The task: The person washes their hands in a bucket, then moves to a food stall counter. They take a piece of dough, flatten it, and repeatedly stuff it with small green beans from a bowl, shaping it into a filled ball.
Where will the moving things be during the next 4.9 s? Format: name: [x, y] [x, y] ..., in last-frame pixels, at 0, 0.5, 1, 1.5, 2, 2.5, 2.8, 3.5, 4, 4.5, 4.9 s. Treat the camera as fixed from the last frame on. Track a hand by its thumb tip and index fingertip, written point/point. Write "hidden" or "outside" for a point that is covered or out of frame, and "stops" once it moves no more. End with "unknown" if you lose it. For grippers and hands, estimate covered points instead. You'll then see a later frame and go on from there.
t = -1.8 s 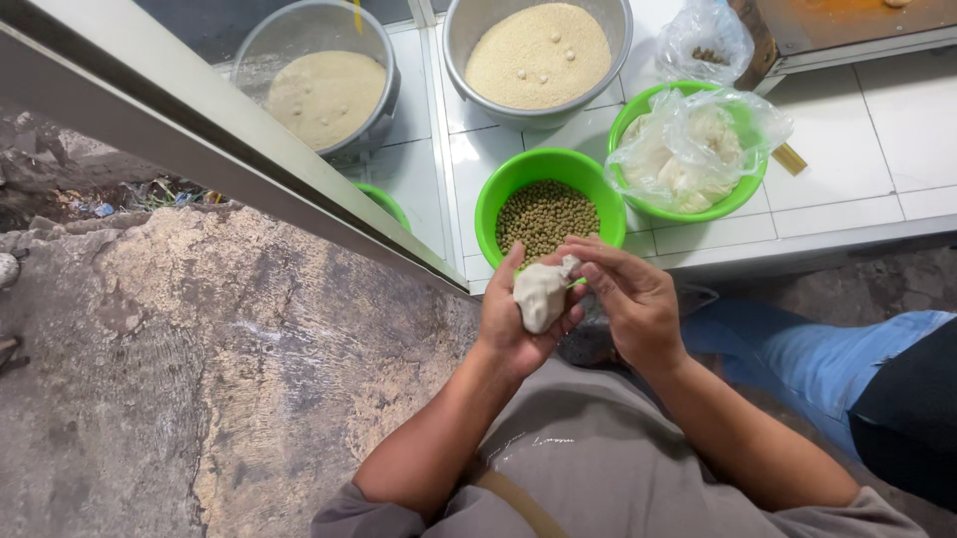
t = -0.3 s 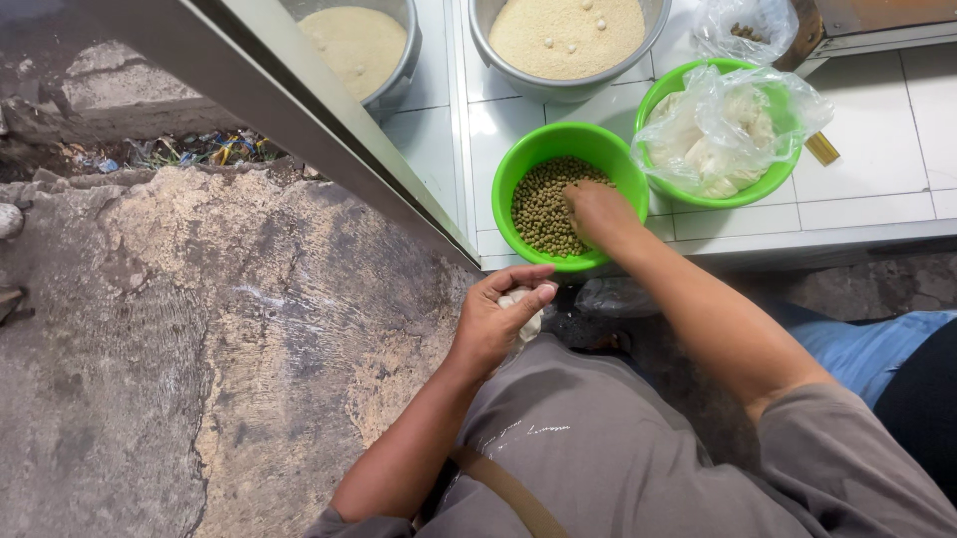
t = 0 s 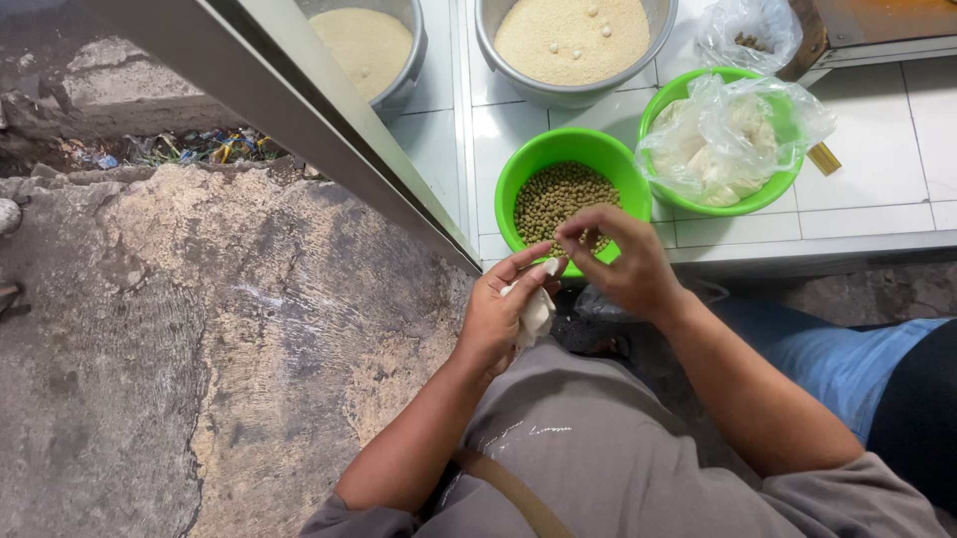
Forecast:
lump of white dough: [534, 311] [569, 326] [571, 323] [572, 324] [573, 294] [551, 283] [569, 308] [564, 305] [546, 304] [556, 304] [549, 307]
left hand: [540, 271]/[549, 249] [577, 274]/[583, 267] [583, 270]/[596, 263] [576, 264]/[593, 257] [568, 271]/[589, 262] [526, 227]/[586, 236] [582, 259]/[589, 251] [578, 253]/[590, 241] [562, 274]/[564, 261] [563, 254]/[571, 243] [552, 259]/[561, 254]
right hand: [567, 249]/[566, 236] [598, 291]/[601, 270] [606, 284]/[609, 270] [600, 286]/[596, 259] [593, 246]/[565, 236] [604, 264]/[597, 245] [600, 271]/[603, 257] [612, 254]/[609, 228] [593, 201]/[595, 200] [604, 207]/[602, 202] [601, 211]/[602, 210]

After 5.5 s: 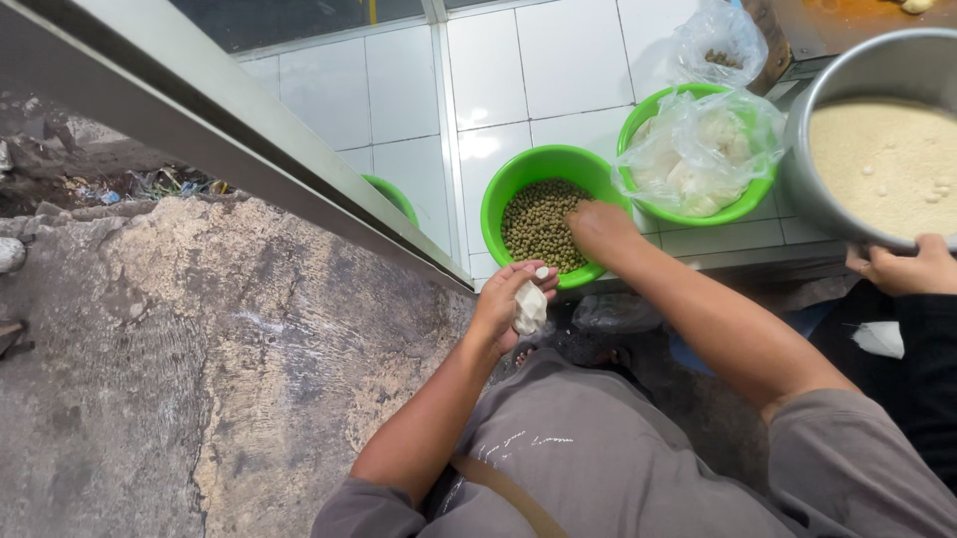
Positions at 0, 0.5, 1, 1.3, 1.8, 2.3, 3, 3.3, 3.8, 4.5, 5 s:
lump of white dough: [529, 306] [534, 318] [557, 329] [569, 339] [582, 341] [579, 271] [553, 312] [546, 340] [525, 338] [518, 329] [531, 328]
left hand: [530, 267]/[539, 264] [539, 274]/[543, 263] [560, 277]/[572, 271] [577, 282]/[599, 275] [597, 299]/[621, 281] [575, 263]/[582, 229] [571, 284]/[572, 276] [571, 292]/[570, 294] [544, 310]/[555, 299] [522, 286]/[531, 269] [536, 283]/[543, 270]
right hand: [578, 228]/[576, 228] [554, 292]/[543, 267] [576, 292]/[587, 266] [590, 299]/[595, 283] [642, 288]/[639, 276] [604, 296]/[597, 267] [586, 294]/[585, 277] [601, 287]/[592, 275] [564, 233]/[570, 228] [558, 239]/[560, 235] [547, 298]/[543, 282]

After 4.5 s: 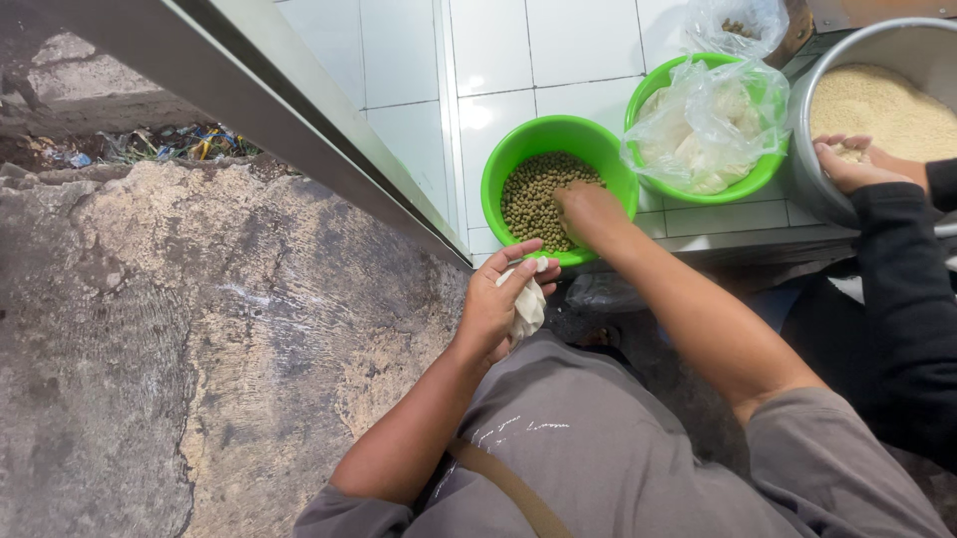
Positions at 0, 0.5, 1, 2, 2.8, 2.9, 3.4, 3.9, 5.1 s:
lump of white dough: [525, 305] [539, 304] [576, 321] [613, 319] [565, 318] [566, 323] [545, 334] [527, 316] [580, 328]
left hand: [530, 260]/[539, 243] [546, 257]/[554, 244] [578, 262]/[595, 256] [630, 299]/[652, 268] [579, 266]/[600, 263] [580, 270]/[593, 265] [567, 288]/[579, 286] [546, 293]/[554, 278] [588, 272]/[596, 261]
right hand: [563, 212]/[565, 208] [561, 273]/[559, 257] [594, 284]/[601, 262] [754, 224]/[728, 197] [596, 288]/[599, 274] [600, 284]/[604, 271] [605, 287]/[599, 273] [563, 201]/[569, 190] [602, 289]/[608, 273]

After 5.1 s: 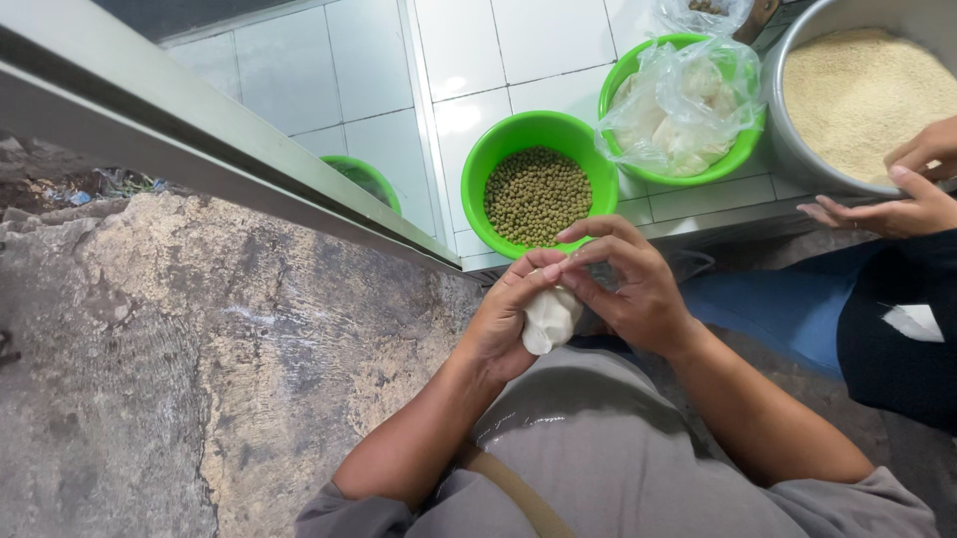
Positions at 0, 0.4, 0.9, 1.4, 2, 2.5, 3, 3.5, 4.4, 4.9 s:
lump of white dough: [549, 320] [559, 319] [572, 317] [536, 283] [533, 304] [517, 306] [492, 301] [508, 297] [536, 310] [542, 317]
left hand: [551, 264]/[559, 253] [566, 268]/[576, 244] [585, 284]/[603, 259] [517, 242]/[556, 237] [548, 269]/[552, 265] [529, 271]/[542, 262] [516, 279]/[520, 263] [516, 258]/[523, 240] [537, 257]/[559, 244] [549, 264]/[584, 257]
right hand: [564, 279]/[566, 262] [584, 277]/[584, 262] [714, 191]/[673, 183] [580, 267]/[572, 252] [572, 274]/[566, 260] [569, 233]/[563, 224] [537, 192]/[539, 184] [523, 246]/[523, 234] [554, 267]/[551, 252] [583, 187]/[612, 130]

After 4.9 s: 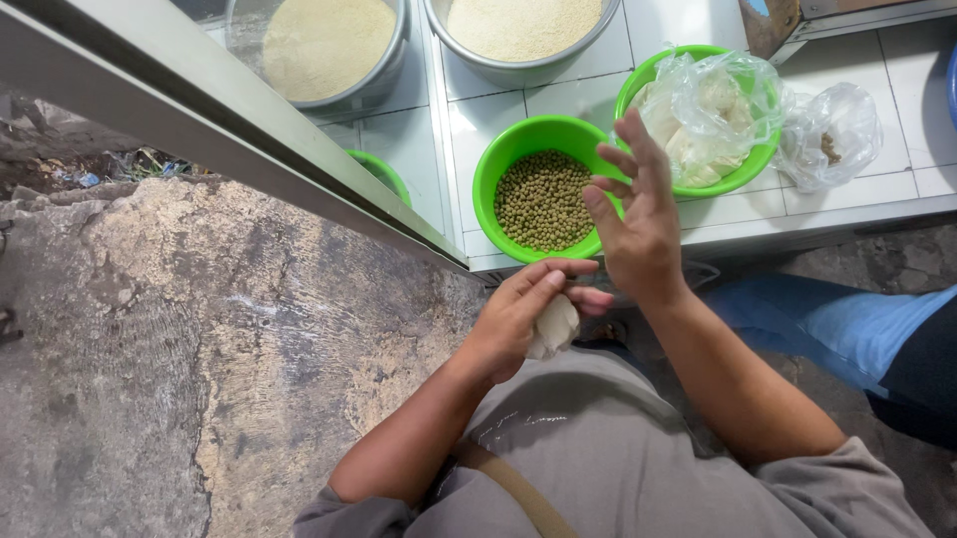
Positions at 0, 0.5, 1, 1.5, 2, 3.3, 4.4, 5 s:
lump of white dough: [552, 326] [536, 262] [532, 298] [527, 312] [505, 307] [546, 260] [539, 311] [502, 312]
left hand: [562, 273]/[597, 267] [515, 233]/[530, 221] [546, 263]/[552, 253] [538, 282]/[552, 263] [525, 285]/[532, 275] [534, 245]/[541, 230] [554, 263]/[571, 256] [517, 280]/[522, 262]
right hand: [601, 197]/[633, 141] [559, 263]/[554, 242] [557, 270]/[557, 253] [570, 281]/[563, 266] [536, 204]/[537, 198] [570, 267]/[569, 251] [575, 273]/[572, 258] [555, 211]/[557, 204]

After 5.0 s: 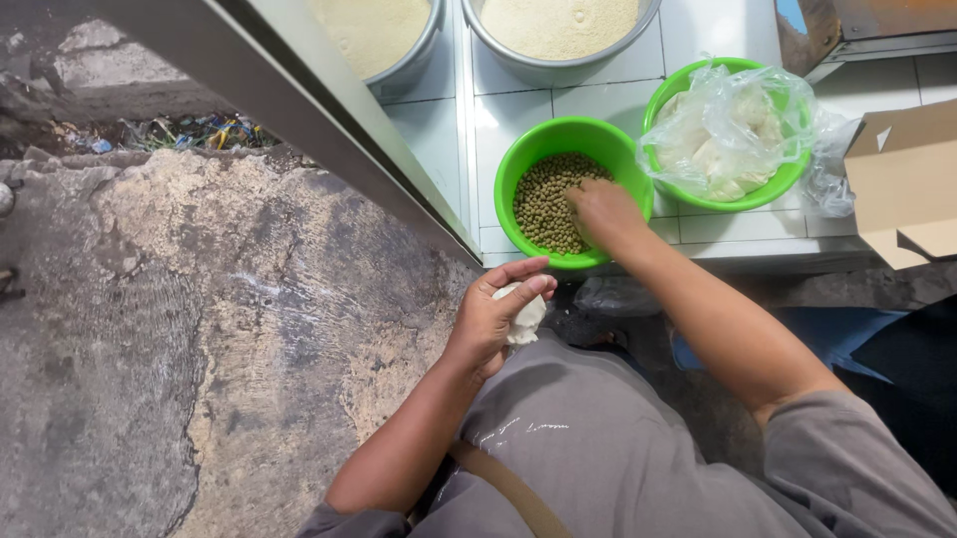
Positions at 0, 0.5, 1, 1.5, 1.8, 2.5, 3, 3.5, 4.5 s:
lump of white dough: [522, 314] [541, 310] [573, 319] [572, 322] [565, 328] [560, 266] [558, 308] [547, 325] [518, 316]
left hand: [540, 282]/[545, 264] [552, 272]/[558, 251] [578, 265]/[587, 265] [581, 275]/[593, 258] [572, 274]/[599, 265] [532, 236]/[560, 228] [571, 265]/[576, 263] [566, 274]/[565, 276] [537, 286]/[547, 270]
right hand: [576, 214]/[578, 206] [571, 273]/[565, 259] [591, 292]/[601, 267] [598, 285]/[603, 268] [603, 280]/[600, 266] [588, 272]/[586, 257] [589, 282]/[588, 266] [612, 274]/[597, 257] [566, 208]/[572, 199]

